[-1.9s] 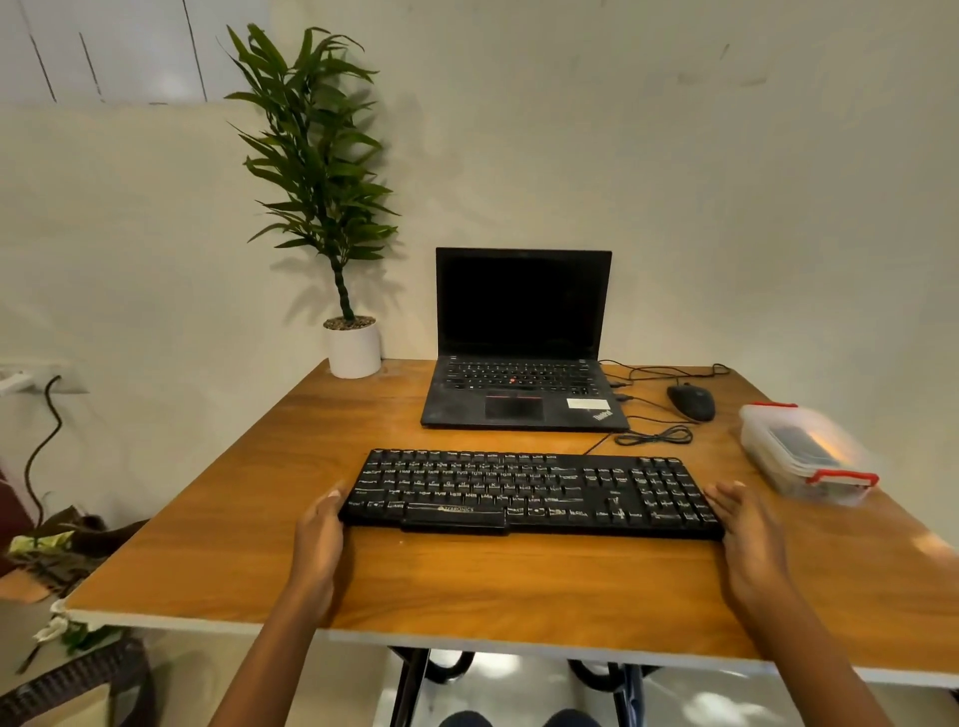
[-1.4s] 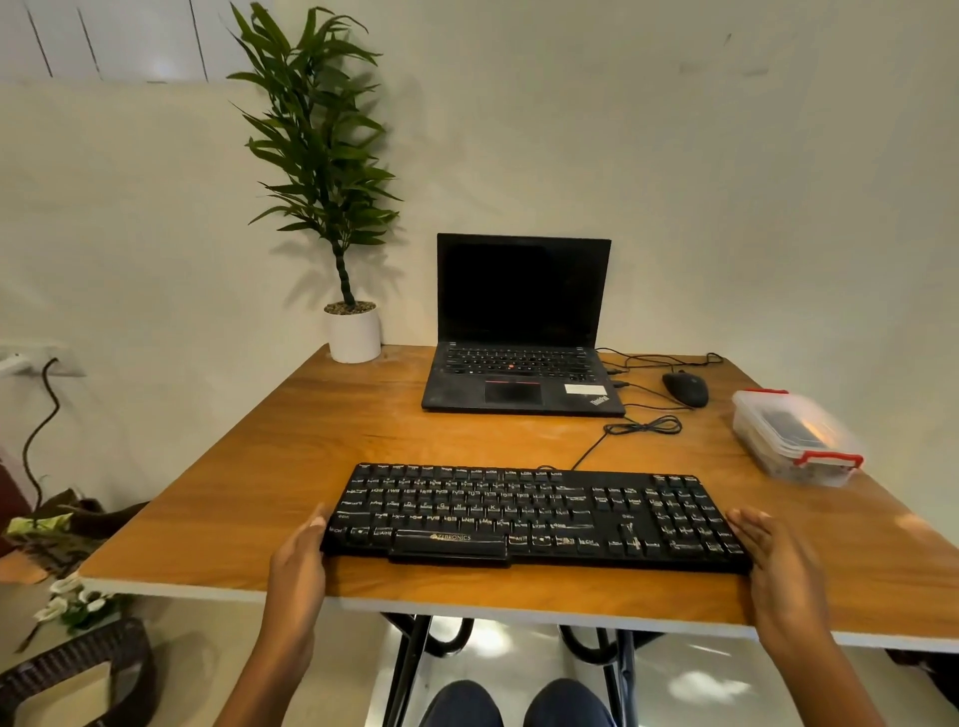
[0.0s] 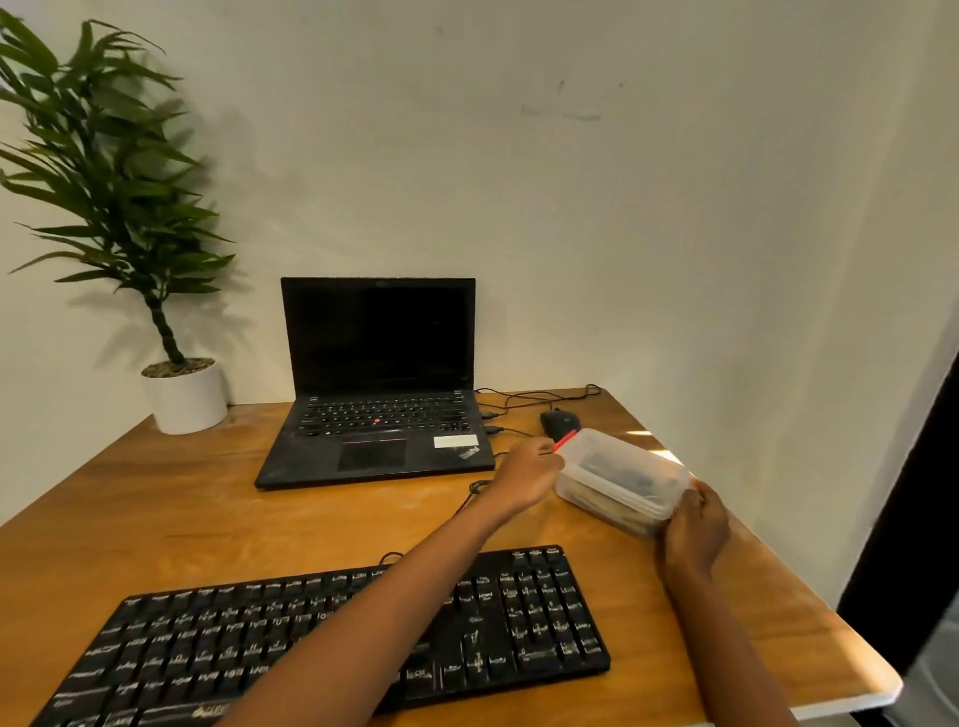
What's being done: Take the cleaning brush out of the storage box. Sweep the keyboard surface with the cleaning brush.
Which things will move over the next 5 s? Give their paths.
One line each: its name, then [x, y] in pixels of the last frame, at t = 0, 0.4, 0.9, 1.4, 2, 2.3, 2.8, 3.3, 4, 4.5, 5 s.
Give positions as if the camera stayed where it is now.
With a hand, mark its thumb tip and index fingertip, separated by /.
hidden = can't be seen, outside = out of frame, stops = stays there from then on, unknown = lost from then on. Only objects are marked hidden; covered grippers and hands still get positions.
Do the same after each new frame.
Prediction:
clear storage box with red latches: [616, 492] [619, 491] [615, 493] [599, 494] [606, 497] [606, 495] [603, 496] [597, 500] [521, 539] stops
translucent plastic lid: [623, 469] [626, 468] [621, 469] [604, 474] [682, 475] [682, 485] [678, 491] stops
black retractable cleaning brush: [619, 477] [619, 477] [619, 477] [619, 477] [619, 477] [619, 477] [619, 477] [593, 479] outside outside outside
left hand: [565, 454]/[563, 442] [556, 443]/[565, 460] [535, 438]/[546, 458] [532, 443]/[546, 453] [554, 467]/[554, 448] [548, 471]/[549, 450] [549, 472]/[548, 451] [548, 470]/[547, 449] [414, 617]/[420, 600] [362, 715]/[376, 685] [357, 700]/[372, 677]
right hand: [693, 483]/[684, 479] [668, 477]/[686, 465] [663, 476]/[683, 462] [602, 521]/[633, 462] [753, 465]/[722, 476] [745, 500]/[739, 511] [686, 447]/[680, 442] [588, 488]/[593, 456] [430, 631]/[392, 615] outside/[332, 705] outside/[328, 721]

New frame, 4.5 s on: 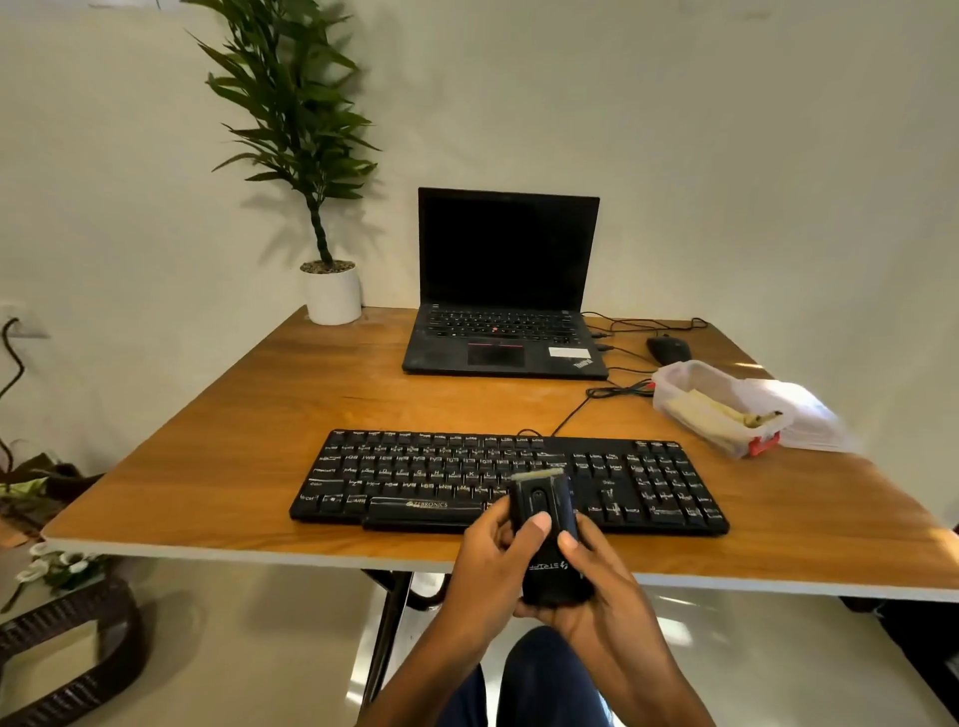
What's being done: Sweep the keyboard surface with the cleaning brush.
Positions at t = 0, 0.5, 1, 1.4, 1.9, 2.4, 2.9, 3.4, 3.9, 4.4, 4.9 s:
black retractable cleaning brush: [550, 538] [551, 537] [693, 533] [832, 472] [633, 427] [670, 402] [697, 401] [699, 395] [697, 403] [711, 406] [704, 408]
left hand: [548, 515]/[558, 497] [544, 504]/[552, 493] [692, 534]/[655, 524] [625, 509]/[595, 490] [623, 515]/[588, 507] [630, 517]/[601, 497] [653, 528]/[631, 518] stops
right hand: [547, 542]/[528, 503] [557, 561]/[521, 516] [769, 592]/[666, 526] [837, 454]/[825, 452] [606, 456]/[613, 443] [648, 413]/[657, 401] [677, 401]/[696, 378] [675, 401]/[702, 372] [673, 403]/[698, 378] [690, 401]/[713, 383] [684, 399]/[707, 379]

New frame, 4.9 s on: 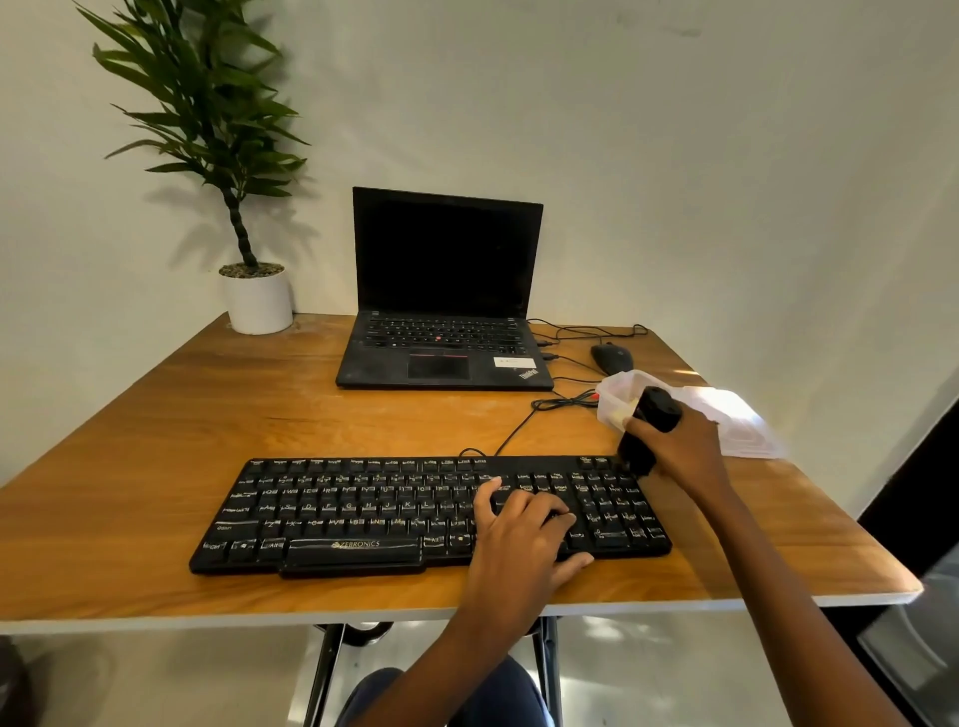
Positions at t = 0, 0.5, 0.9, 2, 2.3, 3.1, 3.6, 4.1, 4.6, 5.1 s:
black retractable cleaning brush: [647, 430] [660, 435] [657, 436] [646, 431] [646, 436] [663, 447] [669, 460] [668, 462] [642, 425] [641, 424]
right hand: [628, 415]/[649, 393] [638, 421]/[655, 410] [636, 421]/[651, 415] [623, 417]/[636, 404] [627, 416]/[644, 399] [641, 434]/[653, 418] [646, 445]/[653, 429] [643, 449]/[649, 439] [621, 414]/[638, 393] [621, 410]/[635, 391]

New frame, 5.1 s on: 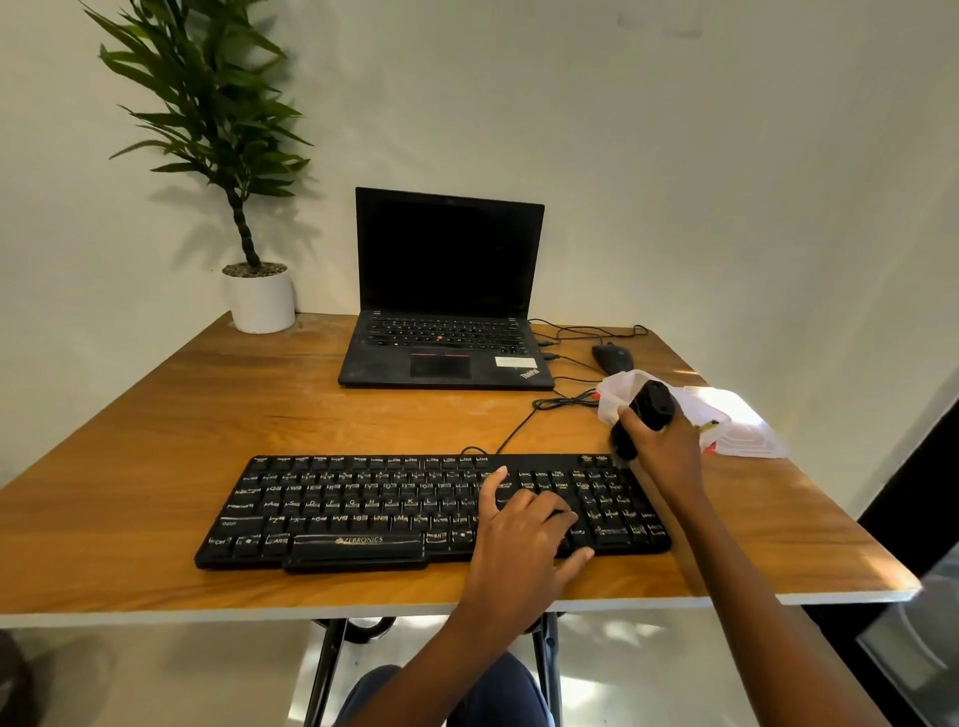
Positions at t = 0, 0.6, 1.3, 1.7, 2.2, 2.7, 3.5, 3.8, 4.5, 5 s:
black retractable cleaning brush: [641, 421] [695, 474] [685, 489] [684, 495] [684, 484] [601, 421] [615, 419] [617, 421] [608, 429] [616, 420]
right hand: [621, 407]/[635, 389] [667, 452]/[684, 456] [657, 471]/[666, 469] [652, 472]/[660, 471] [657, 469]/[665, 464] [581, 413]/[587, 404] [596, 427]/[599, 411] [599, 436]/[601, 416] [602, 444]/[589, 419] [608, 435]/[597, 416]

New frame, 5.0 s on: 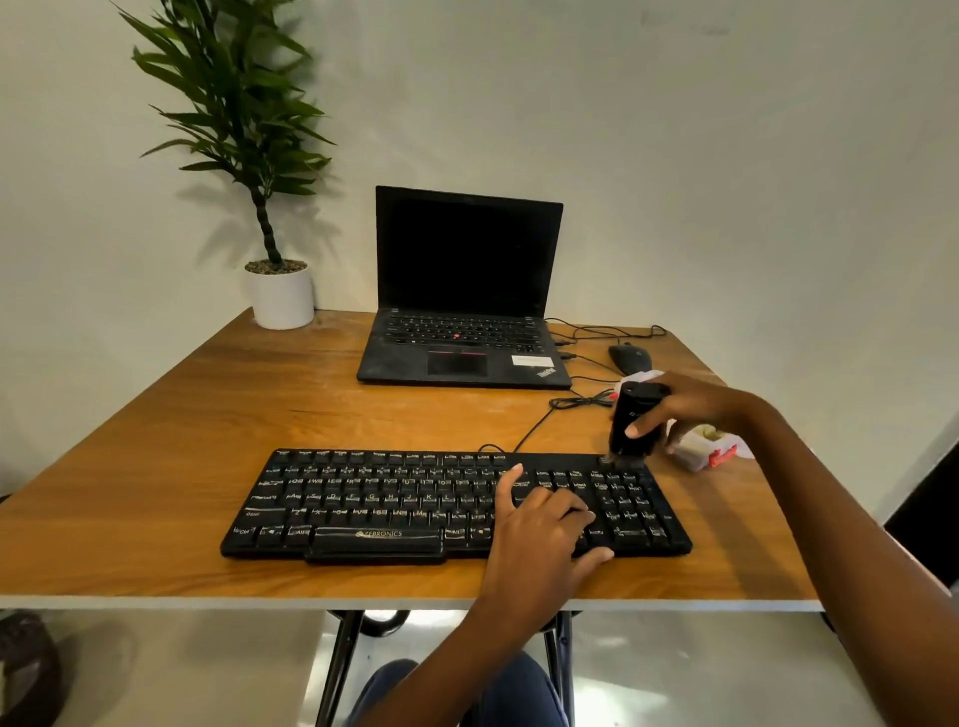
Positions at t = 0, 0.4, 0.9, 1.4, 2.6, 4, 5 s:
black retractable cleaning brush: [637, 421] [638, 421] [672, 398] [652, 436] [642, 440] [658, 445] [670, 454]
right hand: [628, 436]/[617, 417] [628, 436]/[619, 417] [655, 382]/[666, 379] [630, 419]/[642, 402] [618, 424]/[628, 408] [630, 431]/[638, 430] [642, 437]/[649, 441]

